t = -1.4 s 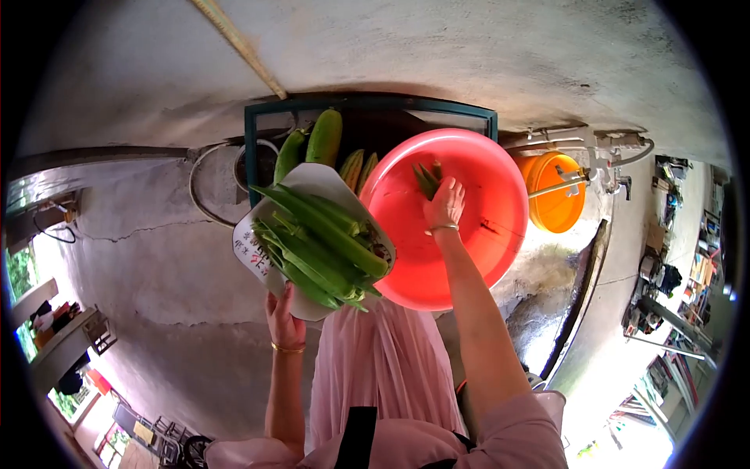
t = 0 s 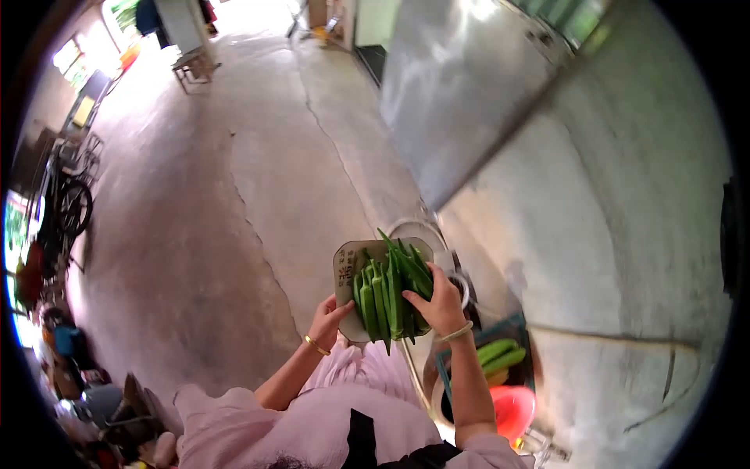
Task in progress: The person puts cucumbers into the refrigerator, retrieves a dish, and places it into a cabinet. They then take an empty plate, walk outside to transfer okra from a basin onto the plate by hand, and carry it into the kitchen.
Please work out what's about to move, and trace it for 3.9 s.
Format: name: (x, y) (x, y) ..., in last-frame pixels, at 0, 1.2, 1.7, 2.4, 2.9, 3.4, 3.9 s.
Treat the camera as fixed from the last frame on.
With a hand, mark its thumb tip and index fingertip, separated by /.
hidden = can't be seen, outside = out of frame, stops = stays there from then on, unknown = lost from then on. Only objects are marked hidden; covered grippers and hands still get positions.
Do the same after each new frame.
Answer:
white square plate of okra: (382, 290) (312, 14) outside outside outside (547, 19) (592, 54)
left hand: (352, 303)/(355, 293) (295, 23)/(297, 26) outside outside outside (538, 14)/(540, 18) (586, 50)/(587, 54)
right hand: (408, 292)/(429, 264) (323, 3)/(331, 2) outside outside outside/(514, 0) (555, 20)/(559, 26) (597, 54)/(600, 61)

